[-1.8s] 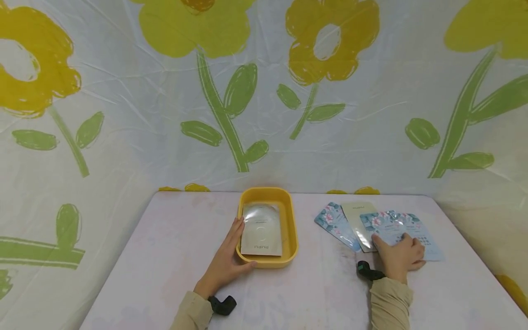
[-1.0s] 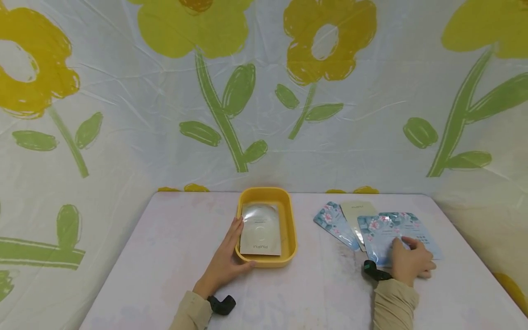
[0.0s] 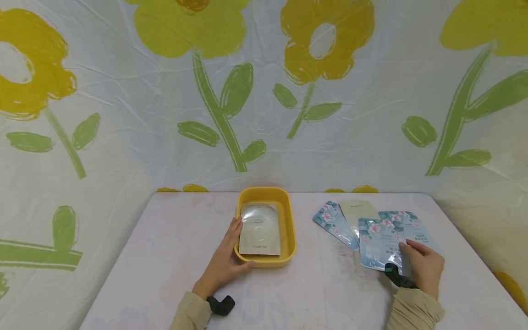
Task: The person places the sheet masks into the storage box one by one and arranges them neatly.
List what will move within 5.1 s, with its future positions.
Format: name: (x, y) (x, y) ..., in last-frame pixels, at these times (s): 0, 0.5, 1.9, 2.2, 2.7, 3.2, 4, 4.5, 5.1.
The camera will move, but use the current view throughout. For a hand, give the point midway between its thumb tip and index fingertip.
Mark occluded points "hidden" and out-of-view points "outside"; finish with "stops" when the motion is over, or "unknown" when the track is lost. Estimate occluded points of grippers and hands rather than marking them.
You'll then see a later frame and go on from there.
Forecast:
blue floral sheet mask packet: (383, 244) (380, 240) (368, 233) (364, 228) (354, 221) (344, 214) (313, 204) (287, 207) (265, 214)
right hand: (415, 242) (413, 235) (393, 233) (388, 232) (382, 227) (370, 222) (340, 214) (315, 215) (291, 217)

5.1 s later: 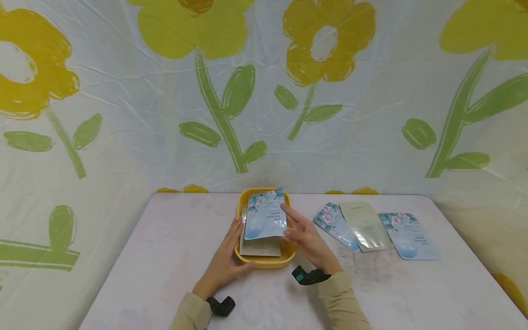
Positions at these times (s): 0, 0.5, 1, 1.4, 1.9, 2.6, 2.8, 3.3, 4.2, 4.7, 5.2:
blue floral sheet mask packet: (266, 214) (260, 224) (260, 227) stops
right hand: (292, 218) (283, 226) (287, 220) (290, 218) (298, 215) (332, 208) (346, 209) (385, 216) (428, 238) (414, 243) (420, 246)

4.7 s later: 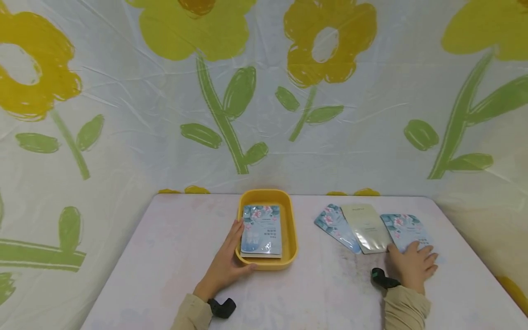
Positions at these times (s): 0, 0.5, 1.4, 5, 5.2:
blue floral sheet mask packet: (411, 237) (410, 238) (415, 242) hidden (355, 208)
right hand: (415, 244) (421, 248) (438, 253) unknown

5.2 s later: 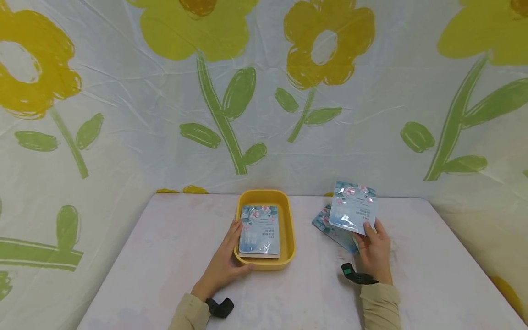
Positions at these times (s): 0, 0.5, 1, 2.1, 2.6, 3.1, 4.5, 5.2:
blue floral sheet mask packet: (353, 208) (331, 206) (310, 208) (273, 216) (263, 222) (259, 227) stops
right hand: (375, 217) (353, 215) (333, 216) (297, 217) (284, 225) (285, 223) (333, 209) (385, 218)

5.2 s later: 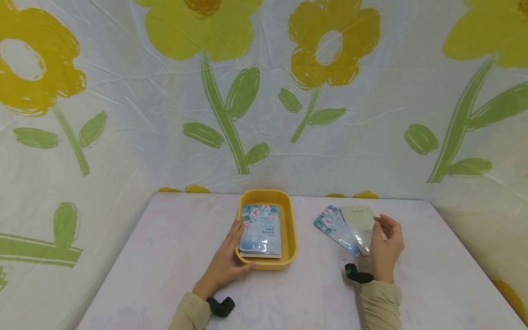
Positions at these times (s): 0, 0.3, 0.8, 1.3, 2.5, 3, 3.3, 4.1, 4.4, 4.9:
shiny beige sheet mask packet: (364, 227) (364, 227) (364, 227) (368, 232) (372, 234) (371, 233) (367, 230) (352, 220) (344, 215) (334, 208)
right hand: (388, 219) (399, 229) (385, 239) (383, 240) (398, 239) (400, 237) (396, 234) (378, 226) (370, 224) (359, 221)

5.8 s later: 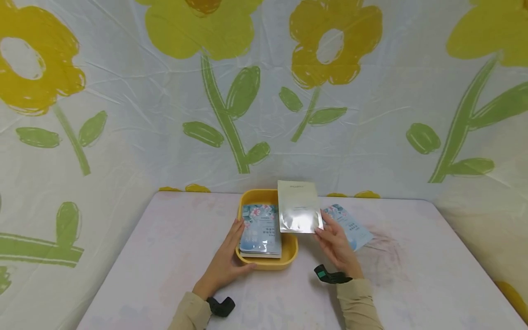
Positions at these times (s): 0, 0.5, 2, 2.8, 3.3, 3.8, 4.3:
shiny beige sheet mask packet: (299, 207) (286, 209) (265, 223) (263, 226) stops
right hand: (326, 220) (312, 218) (289, 230) (290, 229) (301, 224) (330, 212) (357, 217)

